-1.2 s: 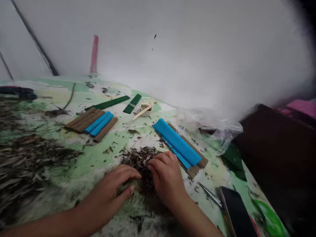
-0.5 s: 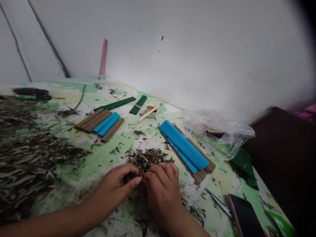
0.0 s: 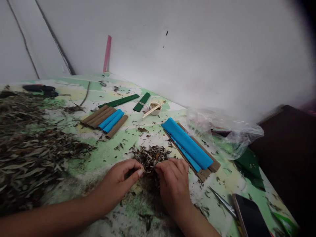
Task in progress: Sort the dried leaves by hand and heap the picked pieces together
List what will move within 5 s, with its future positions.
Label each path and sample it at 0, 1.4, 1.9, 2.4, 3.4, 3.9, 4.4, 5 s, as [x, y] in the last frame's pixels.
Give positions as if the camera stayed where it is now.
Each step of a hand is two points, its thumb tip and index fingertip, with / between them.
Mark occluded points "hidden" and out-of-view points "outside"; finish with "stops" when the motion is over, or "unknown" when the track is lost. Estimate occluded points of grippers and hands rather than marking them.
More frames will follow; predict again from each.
small pile of dried leaves: [151, 161] [153, 161] [154, 167] [154, 167] [153, 162] [153, 162] [153, 162] [151, 164]
left hand: [143, 170]/[142, 175] [141, 192]/[140, 202] unknown
right hand: [159, 168]/[155, 170] [154, 193]/[148, 197] [174, 156]/[172, 157] [172, 158]/[171, 161] [152, 185]/[148, 188] [153, 184]/[150, 187] outside [163, 167]/[160, 166]

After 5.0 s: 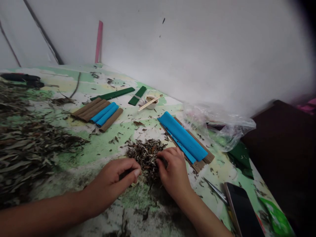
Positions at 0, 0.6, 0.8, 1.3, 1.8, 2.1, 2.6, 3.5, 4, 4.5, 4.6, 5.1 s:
left hand: [140, 170]/[135, 182] [141, 169]/[137, 180] [141, 170]/[144, 167] [140, 168]/[139, 175] [137, 176]/[136, 183] [136, 198]/[135, 207] [138, 176]/[136, 182] [135, 197]/[129, 206] [143, 214]/[137, 217] [147, 214]/[150, 211] [146, 217]/[145, 216] [145, 208]/[141, 212]
right hand: [159, 159]/[156, 159] [163, 159]/[161, 161] [156, 168]/[153, 172] [149, 175]/[149, 177] [154, 168]/[153, 175] [155, 168]/[152, 174] [153, 170]/[151, 178] [154, 178]/[155, 187] unknown

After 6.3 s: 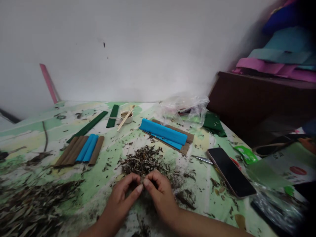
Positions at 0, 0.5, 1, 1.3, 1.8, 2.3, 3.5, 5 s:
pale dried leaf: [143, 180] [146, 185] [144, 186] [145, 187] [146, 188] [148, 186] hidden hidden
left hand: [141, 185]/[140, 186] [138, 180]/[136, 181] [144, 188]/[141, 194] [142, 187]/[140, 194] [144, 189]/[142, 196] [140, 190]/[138, 203] [143, 189]/[148, 178] [142, 191]/[143, 195]
right hand: [145, 181]/[145, 188] [148, 180]/[150, 192] [145, 184]/[148, 190] [150, 179]/[149, 188] [148, 181]/[150, 188] [153, 178]/[153, 185] [157, 169]/[153, 169] [148, 186]/[149, 192]

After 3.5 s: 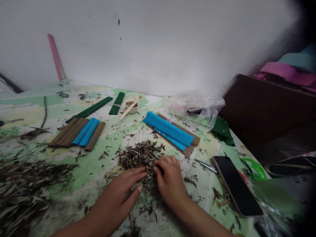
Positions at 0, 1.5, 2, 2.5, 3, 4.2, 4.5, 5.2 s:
left hand: [140, 187]/[147, 176] [139, 190]/[140, 194] unknown
right hand: [157, 168]/[154, 167] [147, 185]/[147, 192] [156, 170]/[151, 169] [148, 177]/[147, 175] [147, 178]/[144, 180] [154, 169]/[152, 171] [151, 172]/[150, 173] [156, 168]/[153, 171]

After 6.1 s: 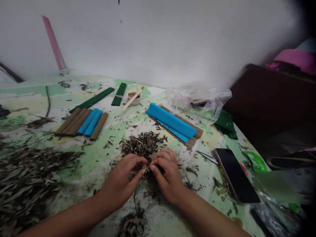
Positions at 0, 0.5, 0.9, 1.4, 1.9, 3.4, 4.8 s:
left hand: [143, 168]/[145, 164] [144, 171]/[148, 166] [143, 168]/[143, 160] [146, 170]/[148, 168] [143, 169]/[143, 172] [132, 153]/[136, 150] [139, 163]/[144, 162]
right hand: [152, 165]/[151, 170] [157, 163]/[155, 169] [154, 163]/[154, 168] [156, 162]/[156, 168] [154, 163]/[154, 171] [142, 209]/[140, 200] [152, 168]/[151, 163]

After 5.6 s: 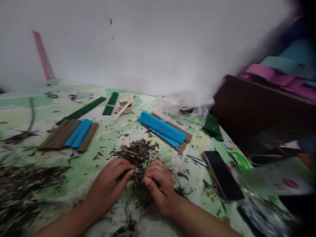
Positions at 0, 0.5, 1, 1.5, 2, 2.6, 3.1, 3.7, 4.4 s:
small pile of dried leaves: [137, 155] [137, 155] [137, 155] [137, 160] [135, 159] [130, 152] [130, 161] [139, 201] [139, 201]
left hand: [131, 172]/[134, 169] [127, 180]/[130, 177] [132, 182]/[135, 176] [127, 174]/[134, 170] [127, 169]/[132, 160] [123, 166]/[126, 167] [124, 172]/[128, 172] [125, 214]/[128, 203] outside/[143, 209]
right hand: [145, 180]/[144, 187] outside/[145, 233] [206, 136]/[216, 126] [143, 143]/[141, 139] [138, 147]/[138, 151] [132, 164]/[131, 168] [135, 170]/[133, 171] unknown

